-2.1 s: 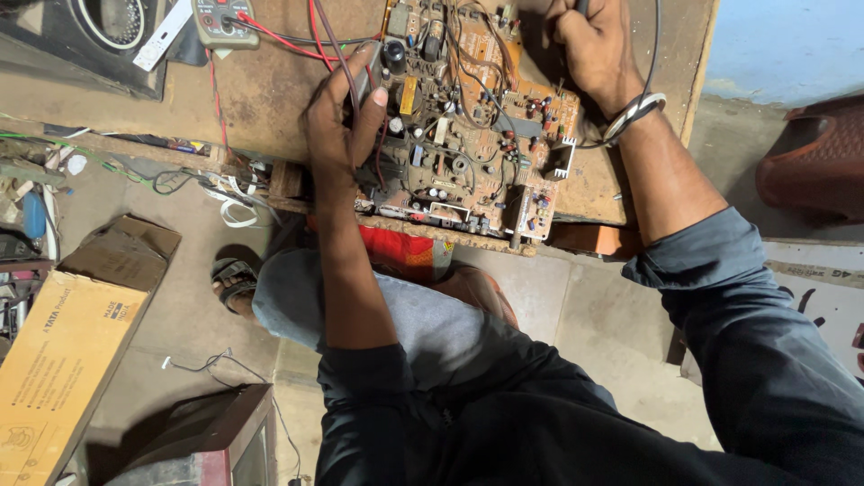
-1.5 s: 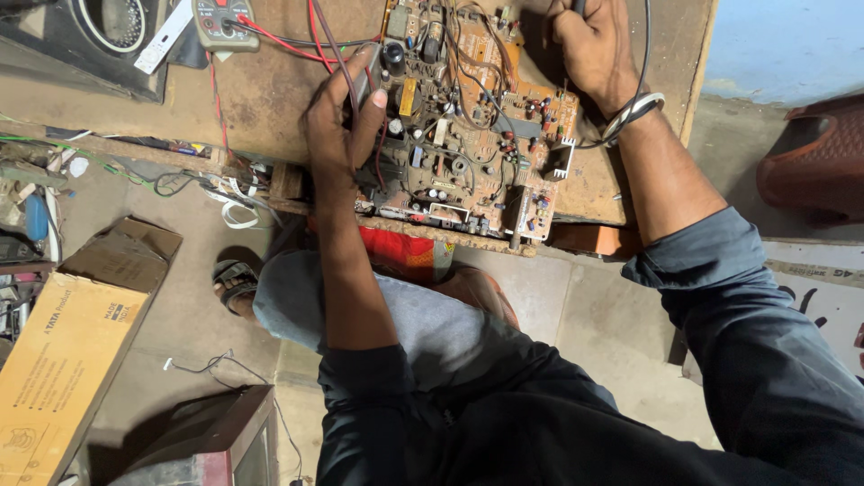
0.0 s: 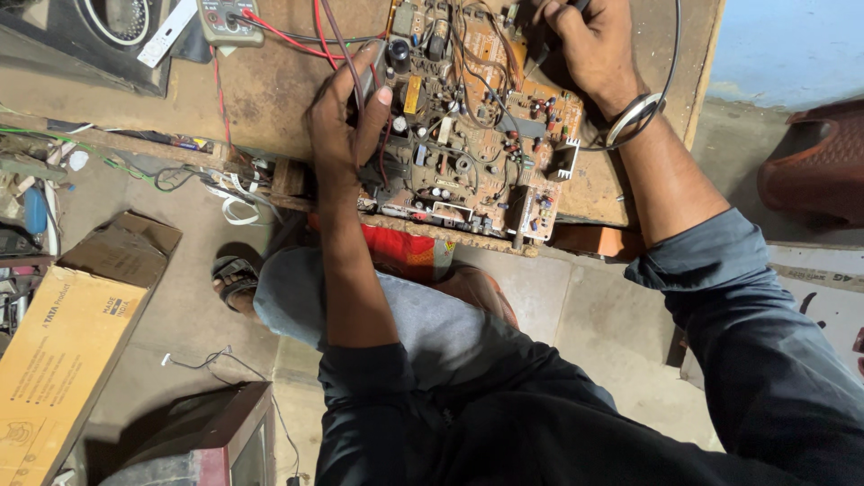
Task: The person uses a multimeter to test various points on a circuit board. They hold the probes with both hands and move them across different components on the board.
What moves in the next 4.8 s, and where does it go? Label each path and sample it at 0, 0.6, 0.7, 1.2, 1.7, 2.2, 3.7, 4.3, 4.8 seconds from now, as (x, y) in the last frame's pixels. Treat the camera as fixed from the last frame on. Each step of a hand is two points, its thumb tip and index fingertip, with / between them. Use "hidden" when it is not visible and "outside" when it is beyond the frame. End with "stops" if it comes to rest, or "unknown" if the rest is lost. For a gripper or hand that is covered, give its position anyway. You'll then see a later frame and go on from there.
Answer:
black multimeter probe: (563, 23) (559, 50) (563, 36) stops
right hand: (558, 5)/(541, 19) (567, 11)/(550, 24) (558, 17)/(545, 38) (548, 15)/(544, 44) (546, 15)/(545, 46) (547, 15)/(542, 43) (549, 9)/(547, 45) (558, 1)/(544, 34) (552, 2)/(542, 37)

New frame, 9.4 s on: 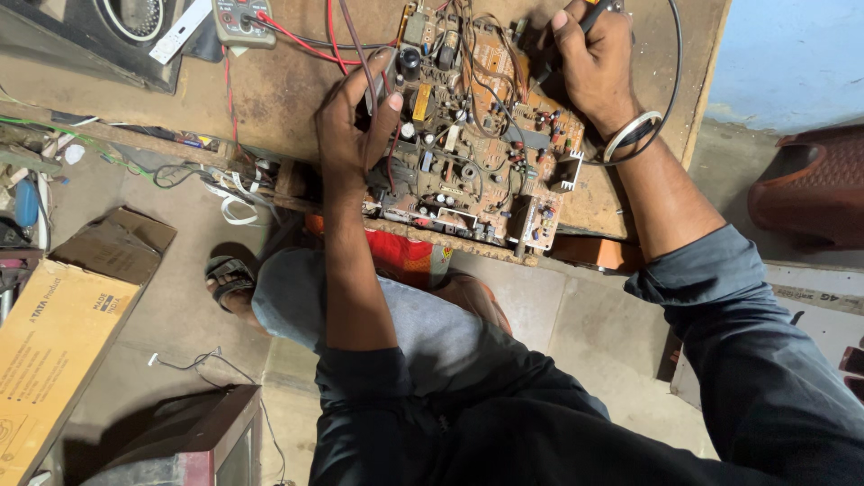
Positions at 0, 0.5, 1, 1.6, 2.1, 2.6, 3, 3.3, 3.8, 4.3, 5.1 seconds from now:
black multimeter probe: (578, 34) (630, 5) (607, 8) (611, 9) (613, 3) (572, 34) (574, 34) (573, 32) (573, 31) (567, 32) (565, 37)
right hand: (558, 12)/(561, 50) outside/(585, 14) outside/(579, 23) outside/(587, 22) outside (531, 43)/(555, 32) (542, 41)/(556, 30) (538, 36)/(557, 26) (537, 35)/(558, 23) (531, 49)/(556, 18) (536, 49)/(552, 25)

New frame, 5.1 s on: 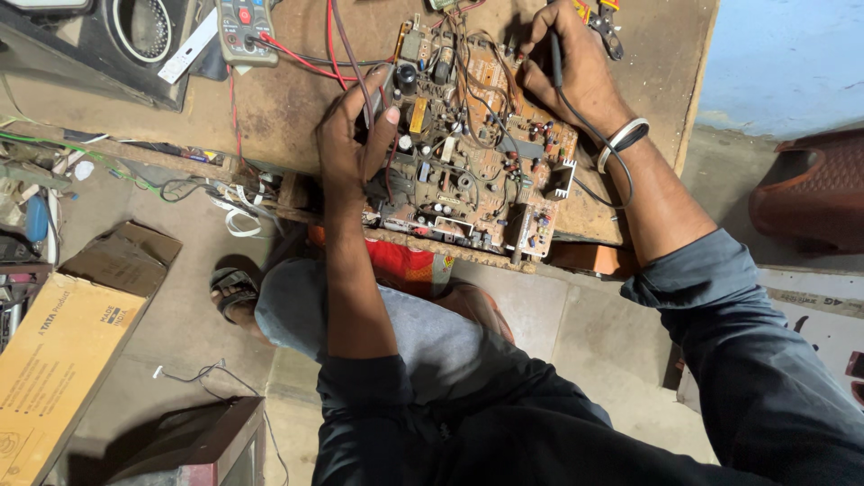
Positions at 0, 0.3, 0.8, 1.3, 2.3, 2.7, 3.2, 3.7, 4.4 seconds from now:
black multimeter probe: (555, 51) (565, 44) (556, 52) (550, 59) (538, 68) (547, 62) (559, 53) (571, 43) (610, 24)
right hand: (528, 63)/(542, 40) (535, 51)/(553, 35) (524, 51)/(550, 36) (525, 55)/(545, 39) (518, 58)/(534, 58) (527, 54)/(541, 51) (519, 55)/(548, 42) (552, 43)/(559, 36) outside/(557, 13)

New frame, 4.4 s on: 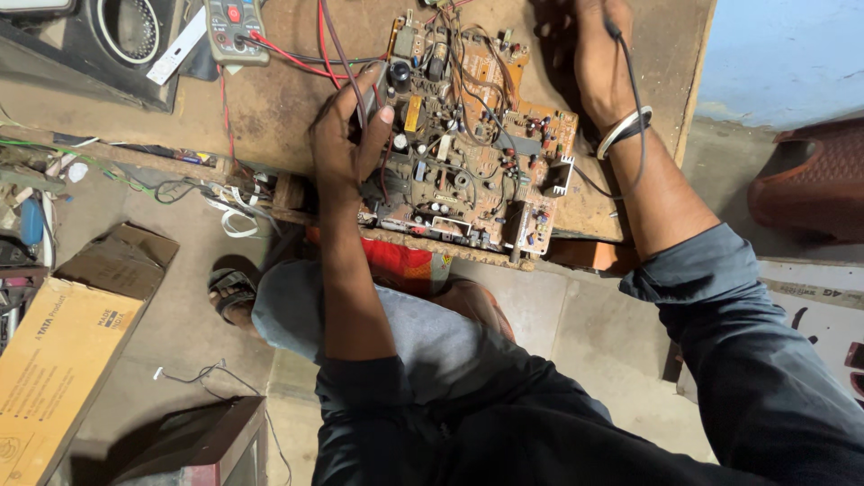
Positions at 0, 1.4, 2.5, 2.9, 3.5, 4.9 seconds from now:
black multimeter probe: (607, 22) (587, 54) (572, 65) (582, 56) (586, 47) (552, 66)
right hand: outside/(554, 12) (553, 47)/(543, 50) (535, 58)/(532, 54) (541, 54)/(533, 51) (542, 48)/(533, 49) (513, 63)/(529, 50)

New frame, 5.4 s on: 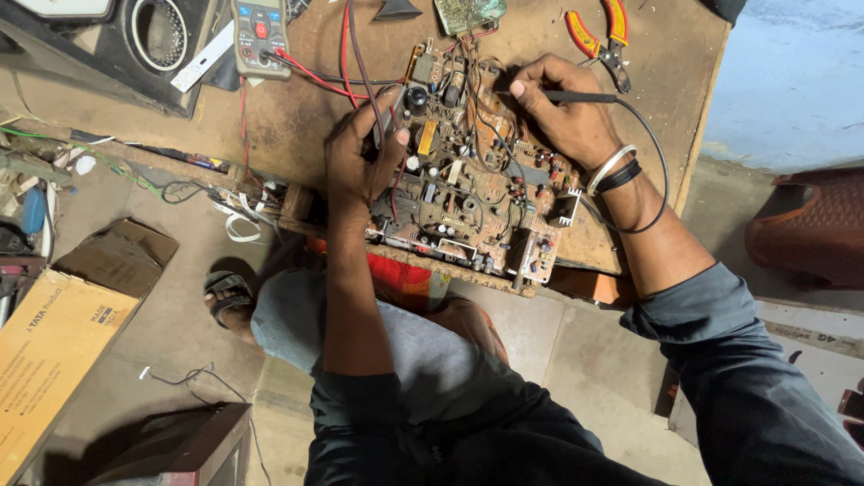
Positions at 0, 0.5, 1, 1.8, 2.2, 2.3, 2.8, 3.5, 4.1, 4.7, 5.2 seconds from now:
black multimeter probe: (567, 96) (543, 101) (549, 101) (568, 78) (564, 57) (538, 54) (493, 78) (487, 84) (484, 95) (494, 96) (495, 92)
right hand: (514, 91)/(525, 84) (512, 104)/(520, 89) (518, 109)/(523, 97) (535, 79)/(545, 67) (534, 70)/(531, 63) (510, 78)/(508, 66) (466, 97)/(474, 89) (469, 102)/(471, 97) (466, 107)/(462, 99) (473, 110)/(468, 101) (478, 106)/(471, 97)

